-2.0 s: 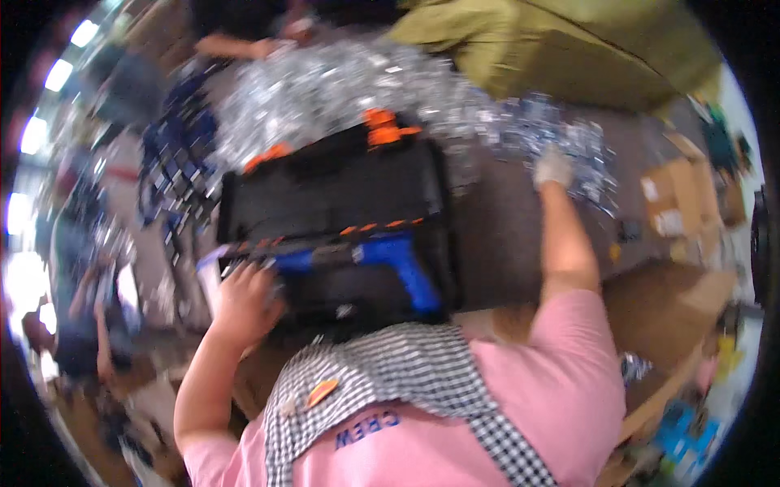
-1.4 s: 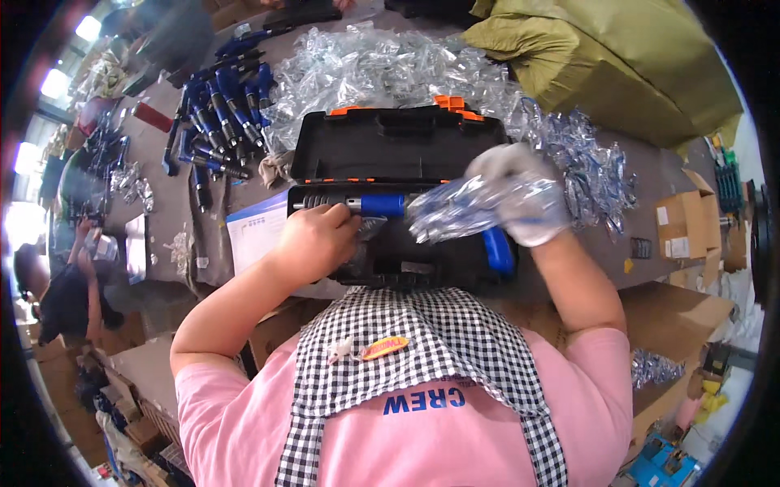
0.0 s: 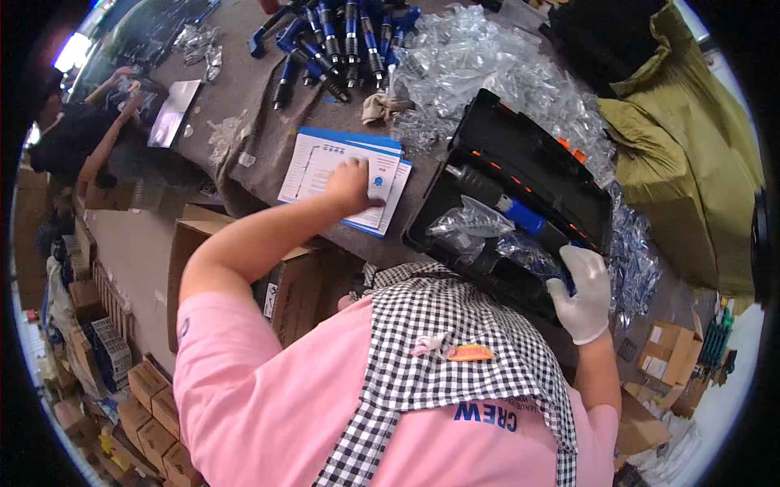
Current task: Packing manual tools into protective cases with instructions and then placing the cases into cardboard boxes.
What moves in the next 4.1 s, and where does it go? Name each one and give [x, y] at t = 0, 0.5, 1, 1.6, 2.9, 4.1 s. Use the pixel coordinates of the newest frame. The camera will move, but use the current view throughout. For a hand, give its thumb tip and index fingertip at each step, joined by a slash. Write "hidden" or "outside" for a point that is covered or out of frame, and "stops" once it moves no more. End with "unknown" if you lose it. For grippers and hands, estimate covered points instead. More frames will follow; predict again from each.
black tool case with orange latches: [514, 209] [519, 200] [523, 198] [532, 205] [506, 215] [533, 235]
white and blue instruction sheet: [339, 180] [337, 179] [337, 172] [362, 138] [554, 177] hidden
left hand: [379, 206]/[360, 165] [380, 225]/[364, 194] [360, 197]/[353, 200] [379, 153]/[372, 150] [503, 97]/[480, 78] [438, 257]/[490, 220]
right hand: [555, 280]/[565, 252] [554, 271]/[565, 247] [549, 273]/[566, 243] [546, 199]/[554, 157] [566, 236]/[567, 217] [569, 354]/[574, 352]

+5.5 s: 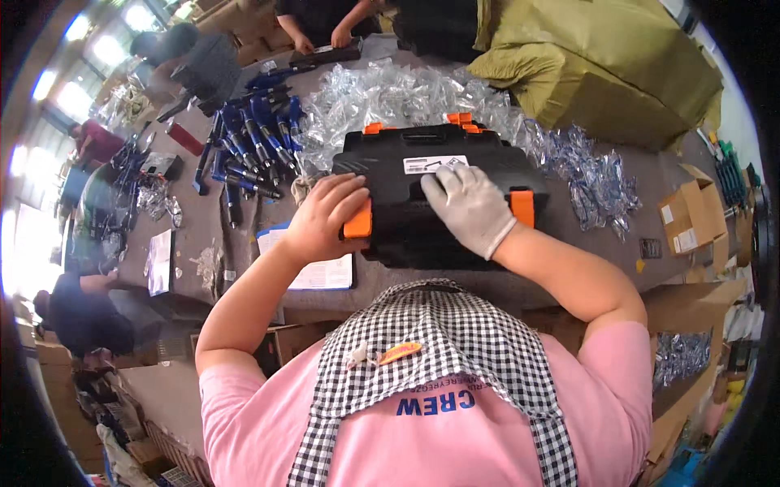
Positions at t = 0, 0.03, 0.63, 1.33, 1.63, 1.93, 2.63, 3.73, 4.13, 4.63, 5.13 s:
black tool case with orange latches: [433, 195] [435, 192] [439, 142] [420, 146] [402, 160] [183, 247] [255, 368] [285, 383] [283, 381] [275, 380] [278, 377]
black tool case with orange latches: [420, 134] [420, 134] [420, 134] [420, 134] [420, 134] [420, 134] [420, 134] [422, 175] [436, 199] [436, 193] [436, 186]
left hand: [359, 237]/[368, 192] [359, 236]/[367, 187] [355, 172]/[357, 142] [417, 89]/[419, 86] [389, 177]/[371, 172] [189, 313]/[178, 304] [281, 384]/[277, 387] [299, 383]/[297, 383] [306, 377]/[301, 377] [293, 362]/[286, 371] [281, 333]/[271, 339]
right hand: [443, 196]/[431, 175] [445, 190]/[433, 169] [518, 158]/[505, 110] [515, 149]/[520, 121] [470, 153]/[466, 160] [353, 129]/[275, 9] [407, 173]/[384, 155] [453, 203]/[437, 180] [475, 191]/[458, 171] unknown

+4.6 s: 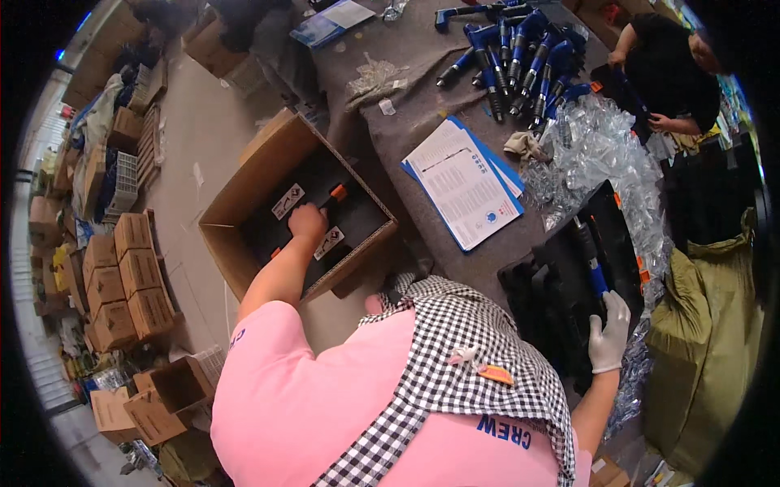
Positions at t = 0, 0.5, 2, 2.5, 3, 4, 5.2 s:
black tool case with orange latches: [577, 288] [582, 284] [585, 280] [585, 280] [585, 280] [589, 277] [569, 276]
clear bag of small parts: hidden hidden [581, 213] [571, 282] [577, 272] stops
bagged blue safety glasses: hidden hidden [595, 390] [651, 380] [583, 311] [595, 326] [595, 326]
white and blue instruction sheet: [463, 186] [463, 186] [463, 186] [463, 186] [469, 198] [450, 178] [599, 277]
left hand: [327, 214]/[311, 212] [348, 185]/[334, 177] [565, 208]/[592, 202] [556, 287]/[572, 276] [473, 178]/[473, 156] [432, 214]/[445, 205] [610, 202]/[608, 157]

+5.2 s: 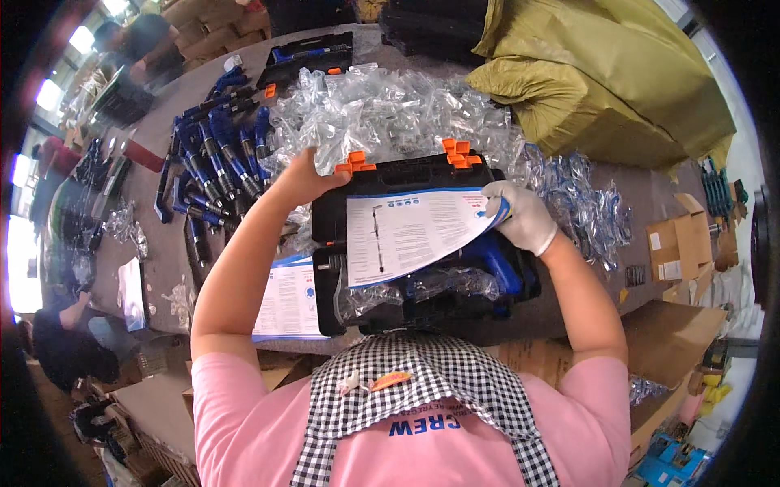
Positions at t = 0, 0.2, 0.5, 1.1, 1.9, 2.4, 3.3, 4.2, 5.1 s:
black tool case with orange latches: [414, 243] [414, 249] [408, 248] [421, 259] [403, 233] [406, 240] [269, 305] [310, 390] [306, 331]
black tool case with orange latches: hidden hidden hidden [437, 286] [437, 286] [437, 286] [437, 286] [412, 256] hidden
left hand: [347, 179]/[312, 148] [353, 187]/[340, 181] [343, 171]/[329, 159] [347, 325]/[359, 289] [402, 273]/[406, 243] [352, 290]/[351, 241] outside [321, 402]/[320, 410] [284, 463]/[292, 459]
right hand: [487, 217]/[488, 196] [495, 226]/[493, 199] [480, 264]/[475, 255] [497, 294]/[498, 282] [510, 279]/[513, 243] [510, 255]/[510, 227] [347, 464]/[326, 478] [410, 279]/[389, 276] [235, 340]/[235, 324]

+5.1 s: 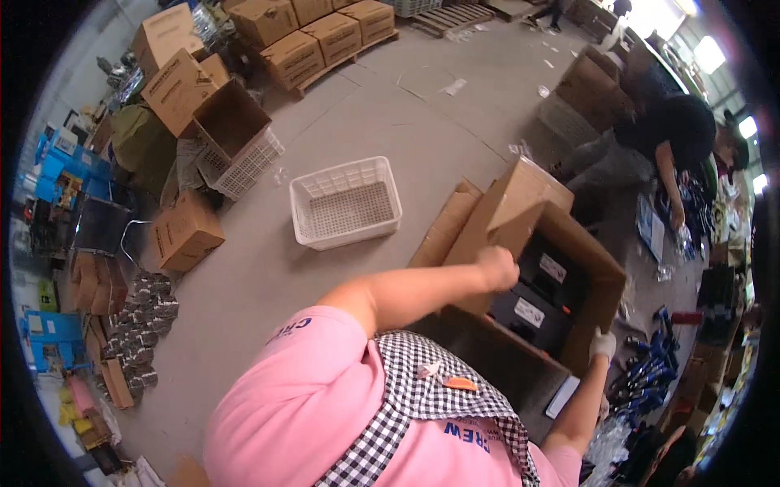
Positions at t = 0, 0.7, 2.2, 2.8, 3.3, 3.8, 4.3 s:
open cardboard box: [542, 286] [558, 288] [419, 122] [363, 133] [336, 116] stops
open cardboard box: [229, 122] [229, 122] [229, 122] [229, 122] [204, 116] [200, 69] [186, 109]
left hand: [514, 268]/[501, 269] [508, 295]/[497, 298] [370, 160]/[360, 171] [330, 177]/[324, 184] [220, 157]/[215, 148] [202, 115]/[199, 119] [169, 160]/[168, 161]
right hand: [597, 326]/[600, 332] [589, 353]/[596, 355] [559, 170]/[556, 169] [427, 170]/[431, 172] [392, 216]/[401, 222] [310, 138]/[320, 134] [261, 102]/[265, 111]

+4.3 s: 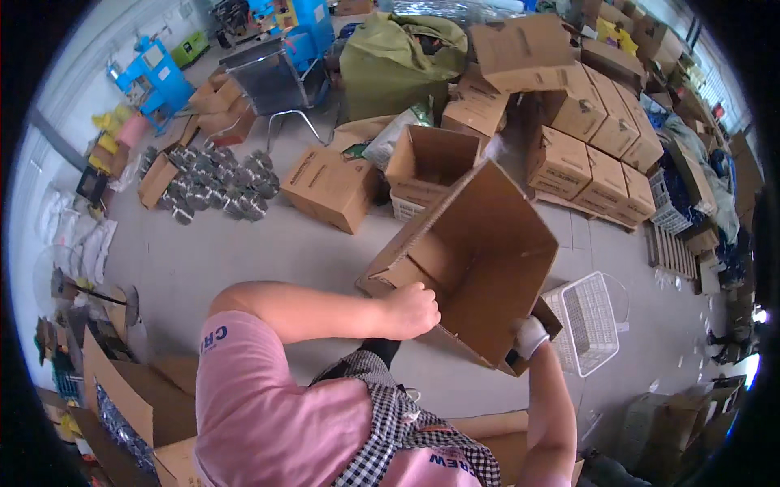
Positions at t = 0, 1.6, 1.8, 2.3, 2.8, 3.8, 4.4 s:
open cardboard box: [469, 262] [442, 360] [433, 486] outside outside hidden hidden
open cardboard box: [522, 55] [496, 145] [561, 265] outside outside outside outside
left hand: [424, 322]/[421, 318] [453, 152]/[454, 148] [508, 240]/[508, 234] outside outside outside outside
right hand: [510, 314]/[504, 309] [370, 410]/[379, 408] [353, 479]/[363, 477] outside outside outside outside

